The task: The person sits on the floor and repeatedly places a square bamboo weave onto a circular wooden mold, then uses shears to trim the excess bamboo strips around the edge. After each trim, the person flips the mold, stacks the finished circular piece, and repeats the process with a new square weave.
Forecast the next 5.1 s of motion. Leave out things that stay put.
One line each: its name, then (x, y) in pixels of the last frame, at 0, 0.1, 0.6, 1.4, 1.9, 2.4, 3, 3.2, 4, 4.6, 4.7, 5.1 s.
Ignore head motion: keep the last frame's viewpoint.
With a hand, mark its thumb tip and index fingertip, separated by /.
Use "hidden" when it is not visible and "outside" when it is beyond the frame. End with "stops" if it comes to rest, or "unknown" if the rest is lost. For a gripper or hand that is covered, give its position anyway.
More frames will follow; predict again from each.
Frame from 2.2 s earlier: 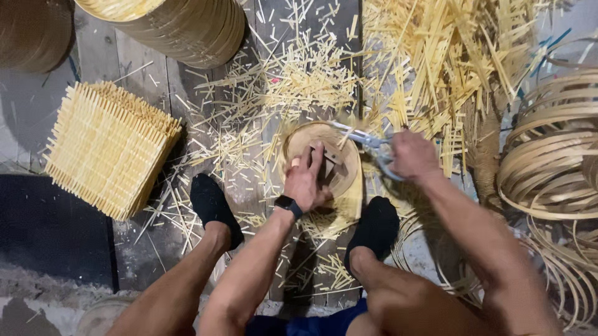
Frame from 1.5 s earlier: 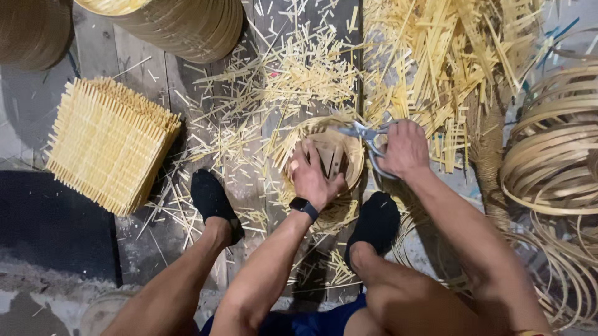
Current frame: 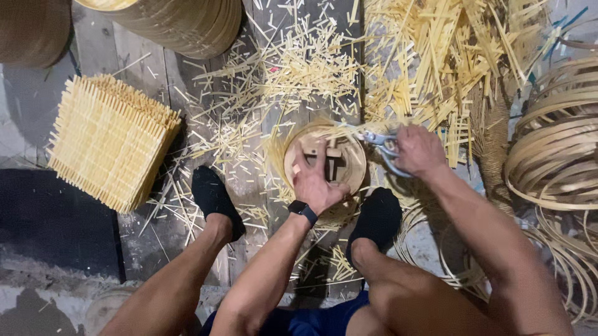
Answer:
large metal shears: (379, 140) (382, 140) (383, 141) (378, 141) (384, 153) (372, 138) (449, 101) (435, 106) stops
left hand: (343, 190)/(320, 139) (339, 182)/(321, 135) (328, 194)/(335, 145) (338, 181)/(310, 143) (332, 190)/(316, 138) (316, 194)/(331, 144) (319, 140)/(312, 123) (331, 135)/(328, 130) (299, 137)/(294, 139) (294, 169)/(294, 167) (300, 180)/(303, 179) (307, 186)/(312, 184)
right hand: (391, 149)/(405, 139) (396, 148)/(408, 140) (393, 145)/(399, 133) (389, 147)/(398, 136) (391, 153)/(401, 133) (390, 151)/(396, 135) (431, 132)/(472, 110) (386, 154)/(387, 151) (364, 175)/(372, 171) (370, 177)/(368, 180) (365, 183)/(364, 186) (362, 183)/(362, 185)

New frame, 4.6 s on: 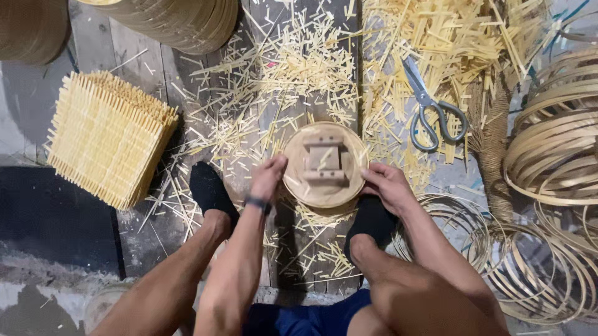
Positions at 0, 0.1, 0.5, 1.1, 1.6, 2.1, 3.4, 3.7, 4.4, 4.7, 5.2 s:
round wooden mold with handle: (324, 165) (323, 159) (325, 161) (335, 154) (336, 147) (337, 150) (318, 145) stops
round woven bamboo tray: (324, 165) (323, 159) (325, 161) (323, 149) (326, 139) (245, 134) (312, 133) (270, 18) outside outside outside
square bamboo weave: (107, 140) (107, 140) (107, 140) (107, 140) (107, 140) (107, 140) (107, 140) (107, 140) (107, 140) (107, 140) (97, 130)
bunch of square bamboo weaves: (112, 143) (112, 143) (112, 143) (112, 143) (112, 143) (112, 143) (112, 143) (112, 143) (112, 143) (112, 143) (102, 131)
left hand: (288, 166)/(288, 164) (294, 177)/(297, 176) (301, 183)/(306, 181) (302, 178)/(299, 155) (306, 138)/(308, 125) (190, 118)/(208, 137) (332, 184)/(340, 158) (254, 88)/(259, 83) outside (144, 45)/(109, 6) (141, 150)/(130, 144)
right hand: (364, 174)/(361, 176) (358, 179)/(357, 182) (356, 180)/(356, 181) (333, 189)/(375, 132) (324, 177)/(356, 133) (366, 162)/(352, 138) (375, 174)/(371, 173) stops

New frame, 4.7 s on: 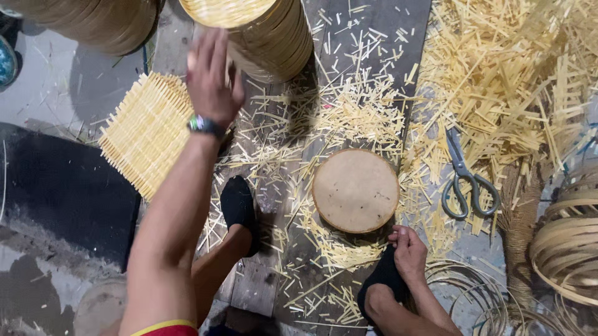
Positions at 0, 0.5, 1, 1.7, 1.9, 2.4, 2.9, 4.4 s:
square bamboo weave: (154, 133) (157, 130) (206, 132) (206, 128) (286, 148) (357, 191) (363, 185) (370, 185)
bunch of square bamboo weaves: (157, 136) (162, 132) (205, 136) (208, 145) (221, 148) stops
left hand: (232, 73)/(219, 38) (187, 157)/(179, 149) (247, 172)/(237, 167) (219, 165)/(219, 159) (276, 198)/(284, 184) (314, 192)/(302, 179) (318, 182)/(306, 180) (366, 179)/(374, 196)
right hand: (402, 229)/(394, 228) (401, 228)/(394, 227) (400, 225)/(394, 228) (402, 226)/(393, 226) (416, 219)/(403, 216) (394, 201)/(399, 194) (417, 197)/(433, 191) (491, 177)/(511, 220)

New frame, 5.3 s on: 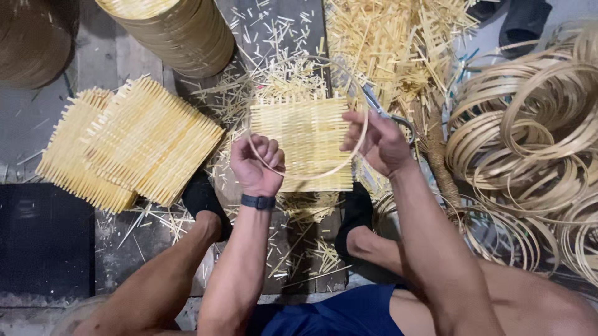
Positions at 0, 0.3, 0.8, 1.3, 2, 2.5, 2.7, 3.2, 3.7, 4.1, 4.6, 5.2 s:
square bamboo weave: (301, 145) (301, 145) (301, 145) (301, 145) (301, 145) (301, 145) (301, 145) (305, 142) (302, 146) (304, 149) (304, 152) (298, 158)
thin bamboo ring: (306, 118) (308, 160) (300, 145) (298, 146) (298, 148) (301, 154) (300, 155) (304, 151) (303, 149) (304, 153) (304, 155) (298, 160)
left hand: (243, 134)/(256, 139) (266, 120)/(269, 136) (246, 120)/(247, 136) (256, 144)/(253, 139) (260, 148)/(255, 145) (262, 153)/(259, 152) (261, 153)/(258, 151) (293, 117)/(294, 112) (295, 112)/(295, 114) (296, 112)/(290, 118) (294, 113)/(280, 108) (269, 142)/(267, 152)
right hand: (378, 105)/(348, 115) (352, 120)/(351, 144) (359, 113)/(362, 140) (335, 139)/(338, 133) (333, 140)/(337, 134) (337, 147)/(341, 141) (337, 148)/(341, 141) (280, 193)/(282, 165) (306, 117)/(308, 107) (318, 112)/(317, 120) (303, 105)/(303, 117) (274, 122)/(287, 125)

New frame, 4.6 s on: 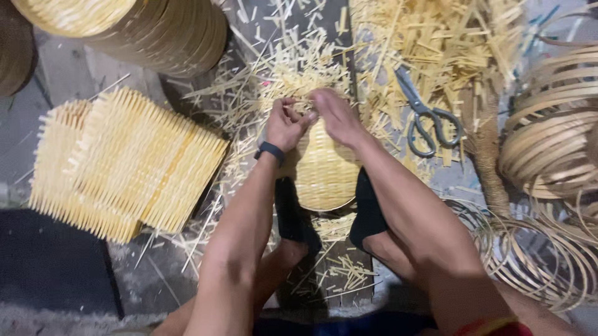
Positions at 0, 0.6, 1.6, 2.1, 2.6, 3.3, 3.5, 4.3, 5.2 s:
large metal shears: (421, 110) (421, 110) (421, 110) (421, 110) (410, 115) (385, 155) (372, 153) (369, 141) (366, 137)
round wooden mold with handle: hidden hidden (315, 168) (323, 159) (327, 155) (312, 155) (319, 157) (327, 166) (320, 166)
square bamboo weave: (325, 161) (318, 164) (311, 170) (321, 162) (327, 157) (312, 159) (319, 159) (325, 168) (319, 168)
thin bamboo ring: (325, 162) (318, 164) (315, 170) (323, 160) (327, 156) (312, 156) (319, 158) (327, 167) (320, 167)
left hand: (311, 112)/(294, 104) (284, 141)/(282, 151) (289, 212)/(290, 205) (283, 168)/(277, 153) (345, 168)/(310, 134) (337, 165)/(296, 137) (339, 177)/(309, 138) (332, 193)/(330, 145) (339, 188)/(296, 146)
right hand: (322, 102)/(324, 112) (288, 123)/(303, 124) (309, 195)/(315, 138) (314, 188)/(319, 139) (412, 153)/(426, 130) (374, 181)/(385, 180) (377, 170)/(395, 160) (382, 151)/(394, 136) (376, 147)/(387, 133)

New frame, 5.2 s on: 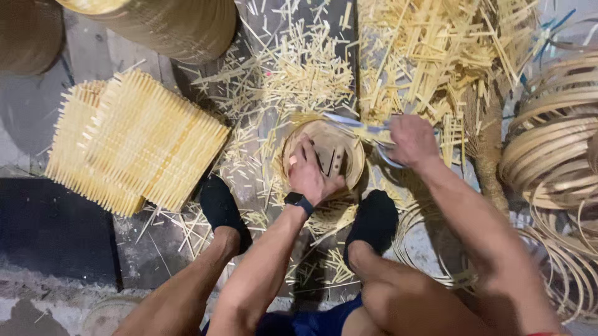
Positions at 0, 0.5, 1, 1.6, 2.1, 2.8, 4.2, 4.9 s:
large metal shears: (374, 132) (377, 136) (374, 139) (364, 135) (370, 135) (361, 133) (424, 117) (424, 117)
round wooden mold with handle: (323, 158) (322, 164) (320, 167) (324, 170) (317, 165) (317, 163) (330, 166) (333, 159)
left hand: (341, 181)/(301, 136) (330, 192)/(320, 136) (339, 182)/(312, 143) (326, 193)/(325, 145) (336, 185)/(324, 144) (335, 182)/(308, 139) (300, 135)/(293, 135) (307, 186)/(310, 183)
right hand: (383, 143)/(396, 129) (393, 141)/(399, 134) (384, 146)/(397, 136) (382, 143)/(391, 132) (382, 144)/(393, 135) (378, 142)/(387, 126) (364, 170)/(366, 167) (361, 182)/(357, 183)

